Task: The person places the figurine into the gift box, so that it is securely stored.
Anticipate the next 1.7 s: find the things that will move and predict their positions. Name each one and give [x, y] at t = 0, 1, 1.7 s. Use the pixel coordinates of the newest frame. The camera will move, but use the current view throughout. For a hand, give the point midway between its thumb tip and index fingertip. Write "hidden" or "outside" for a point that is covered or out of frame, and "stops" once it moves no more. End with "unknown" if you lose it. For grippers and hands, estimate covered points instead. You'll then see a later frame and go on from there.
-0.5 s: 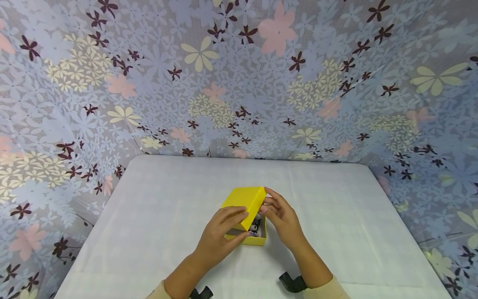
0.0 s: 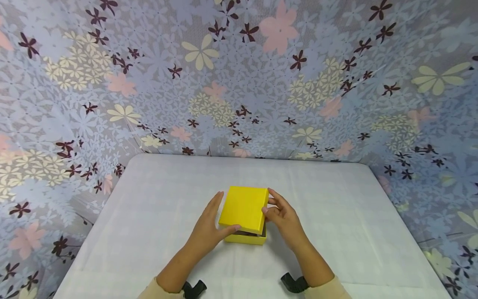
left hand: [239, 207] [241, 218] [240, 217]

